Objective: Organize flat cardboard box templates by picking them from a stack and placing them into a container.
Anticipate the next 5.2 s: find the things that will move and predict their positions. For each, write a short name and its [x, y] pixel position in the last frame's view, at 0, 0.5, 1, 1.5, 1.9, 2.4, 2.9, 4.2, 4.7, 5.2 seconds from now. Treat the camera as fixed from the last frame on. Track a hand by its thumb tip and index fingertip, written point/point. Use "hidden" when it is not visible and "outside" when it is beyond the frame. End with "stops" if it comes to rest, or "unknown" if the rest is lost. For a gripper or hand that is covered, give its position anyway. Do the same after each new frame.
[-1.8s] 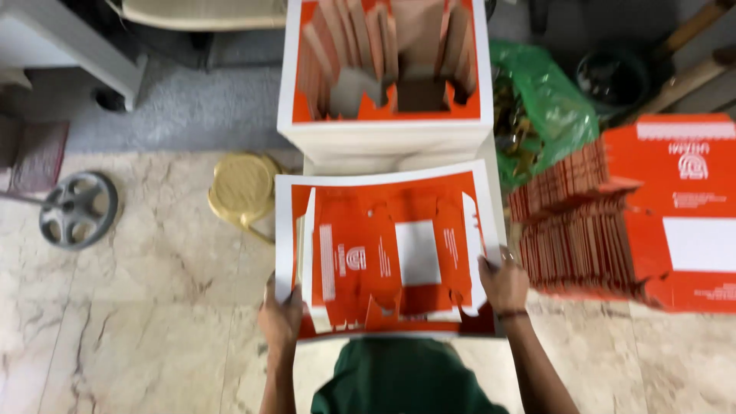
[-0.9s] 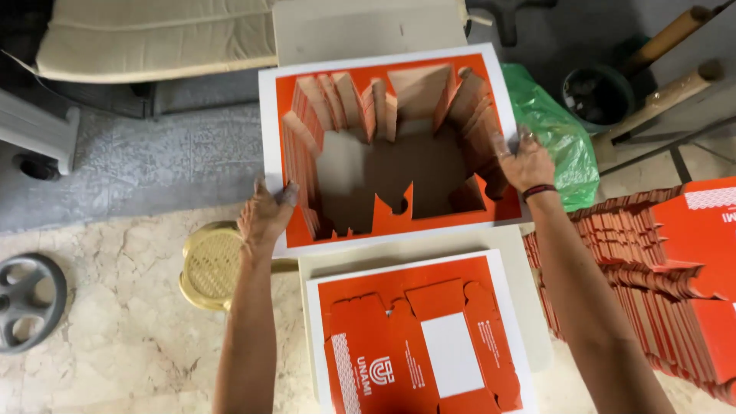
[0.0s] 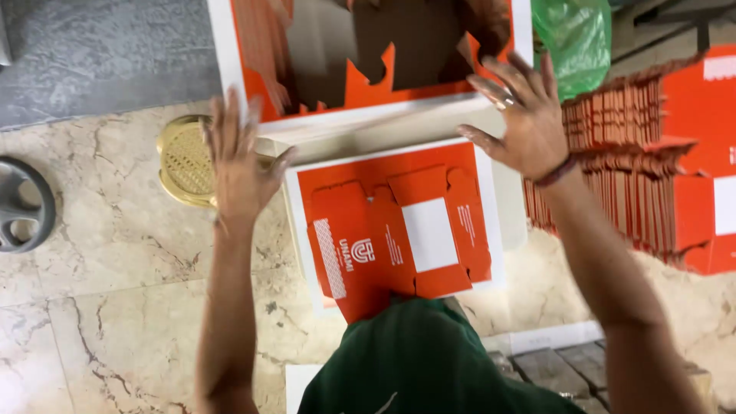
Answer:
orange die-cut box template: [397, 241] [395, 241] [401, 265] outside outside outside [702, 161] stops
orange die-cut box template: hidden hidden [375, 204] [375, 204] [375, 204] [375, 204] [375, 204] [392, 220] stops
left hand: [296, 157]/[262, 103] [348, 259]/[310, 244] [327, 281]/[318, 248] [686, 91]/outside outside/[735, 7] [689, 58]/[665, 60] [428, 206]/[420, 187] [308, 174]/[299, 157] stops
right hand: [459, 133]/[472, 85] [458, 237]/[486, 217] [478, 260]/[477, 259] outside/[714, 324] outside/[725, 270] outside [619, 278]/[602, 280] [480, 266]/[495, 264] stops

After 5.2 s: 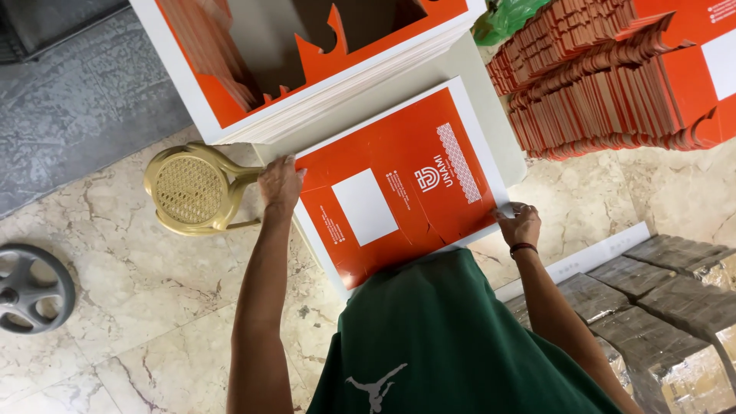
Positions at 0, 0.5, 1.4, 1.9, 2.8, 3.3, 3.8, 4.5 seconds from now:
orange die-cut box template: [399, 190] [394, 190] [393, 188] [393, 197] [407, 211] [394, 204] [398, 201] [403, 209]
orange and white cardboard offcut frame: [399, 190] [392, 191] [390, 189] [391, 198] [420, 216] [409, 208] [414, 202] [416, 202]
left hand: [305, 172]/[293, 160] [304, 170]/[293, 158] [303, 178]/[290, 172] [331, 256]/[314, 237] [360, 305]/[338, 294] [478, 206]/[435, 176] [464, 215]/[446, 170] [441, 201]/[445, 167]
right hand: [494, 213]/[510, 206] [493, 212]/[511, 205] [495, 212]/[511, 203] [495, 211]/[509, 201] [505, 226]/[505, 220] [494, 222]/[497, 223] [504, 192]/[499, 200] [435, 135]/[459, 143]

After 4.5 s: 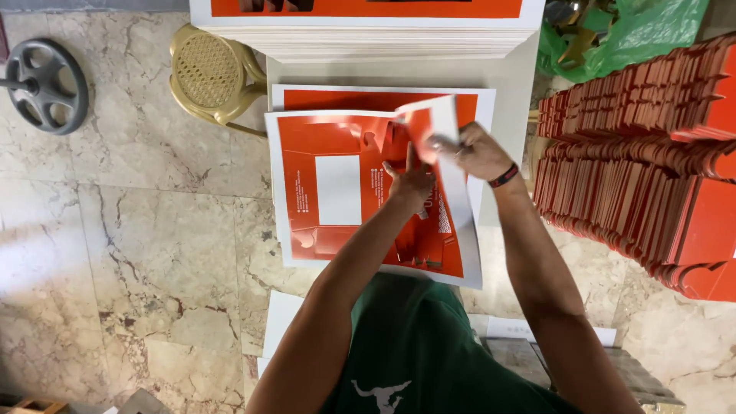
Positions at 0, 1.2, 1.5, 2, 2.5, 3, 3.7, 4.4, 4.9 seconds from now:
orange die-cut box template: [374, 193] [389, 189] [388, 189] [394, 186] [389, 188] [398, 189] [396, 192] [388, 219] [353, 189]
orange and white cardboard offcut frame: [374, 193] [389, 189] [388, 189] [394, 186] [389, 188] [398, 189] [396, 192] [388, 219] [353, 189]
left hand: [410, 206]/[434, 176] [376, 243]/[405, 211] [382, 242]/[422, 215] [385, 233]/[409, 207] [361, 238]/[389, 208] [324, 242]/[356, 208] [321, 228]/[358, 191] [336, 195]/[340, 165] [307, 243]/[312, 227]
right hand: [431, 139]/[451, 160] [395, 246]/[399, 245] [391, 247]/[398, 246] [402, 248]/[401, 248] [401, 251]/[393, 258] [334, 263]/[347, 256] [309, 275]/[324, 262] [375, 282]/[381, 284] [434, 269]/[453, 261]

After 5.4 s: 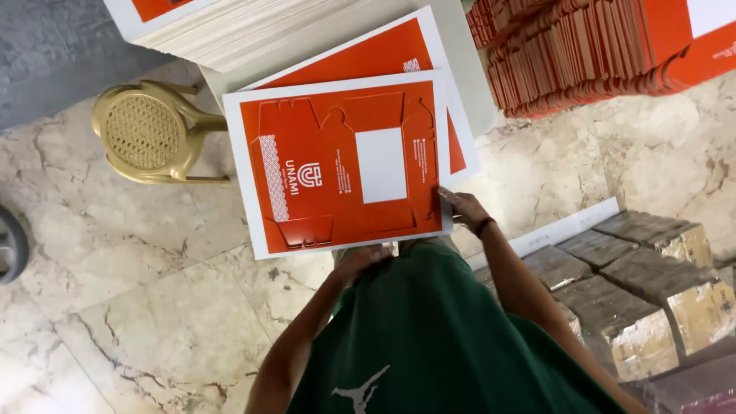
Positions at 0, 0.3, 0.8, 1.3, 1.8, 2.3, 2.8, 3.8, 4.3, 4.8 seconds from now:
orange die-cut box template: [343, 167] [350, 152] [355, 151] [349, 150] [367, 150] [362, 152] [366, 150] [364, 141] [357, 149] [357, 155]
orange and white cardboard offcut frame: [343, 167] [352, 151] [359, 147] [352, 147] [366, 150] [361, 152] [366, 150] [362, 140] [357, 149] [358, 155]
left hand: [399, 243]/[396, 242] [418, 191]/[415, 168] [420, 171]/[430, 123] [321, 176]/[277, 174] [306, 246]/[282, 222] [381, 206]/[379, 150] [378, 203]/[382, 148] [369, 179]/[381, 151] [302, 186]/[261, 171] [298, 216]/[284, 223]
right hand: [441, 190]/[445, 195] [431, 166]/[445, 169] [450, 176]/[462, 186] [447, 177]/[447, 189] [405, 198]/[397, 202] [399, 195]/[398, 203] [396, 210]/[397, 202] [398, 206]/[394, 209] [397, 226]/[393, 238] [441, 133]/[462, 124]

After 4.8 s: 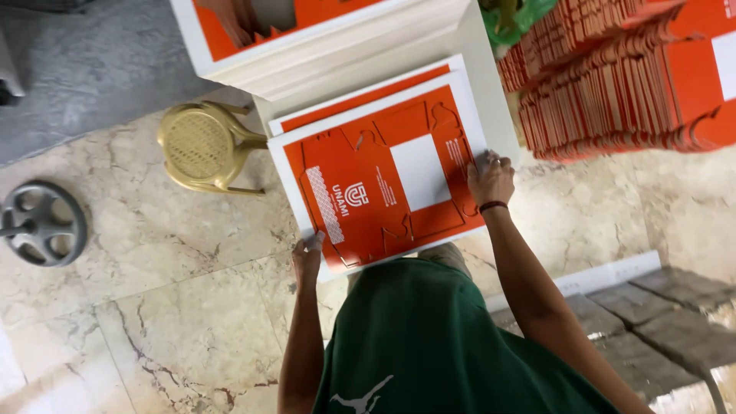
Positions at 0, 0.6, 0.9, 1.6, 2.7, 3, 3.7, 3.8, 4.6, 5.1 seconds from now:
orange die-cut box template: [385, 182] [390, 183] [390, 177] [398, 186] [398, 186] [398, 186] [392, 184] [390, 183] [510, 161] outside
orange and white cardboard offcut frame: [385, 182] [395, 181] [394, 176] outside outside outside outside stops
left hand: [324, 233]/[311, 237] [325, 236]/[301, 233] [320, 236]/[293, 229] [211, 76]/[166, 77] [263, 71]/[257, 59] [266, 67]/[258, 55] [356, 221]/[321, 213] [348, 218]/[313, 211] [408, 152]/[412, 119] outside
right hand: [468, 168]/[489, 161] [466, 162]/[486, 154] [474, 156]/[489, 139] outside [410, 21]/outside [403, 9]/outside [455, 190]/[472, 161] [458, 181]/[477, 159] [607, 202]/[596, 221] outside

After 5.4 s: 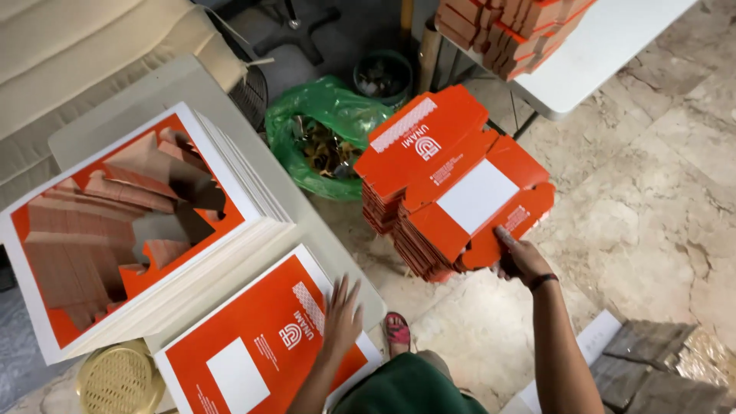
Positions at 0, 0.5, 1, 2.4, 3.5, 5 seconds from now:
orange die-cut box template: [454, 178] [435, 188] stops
white-bordered orange printed sheet: [262, 351] [262, 351] [262, 351] [279, 346] [284, 342] [269, 349]
left hand: [362, 303]/[359, 279] [269, 403]/[245, 387] outside/[249, 397] outside [200, 352]/[180, 332] [157, 369]/[151, 353]
right hand: [496, 226]/[496, 254] [422, 276]/[421, 271] outside [375, 347]/[386, 334] [371, 352]/[383, 340] [366, 359]/[386, 340]

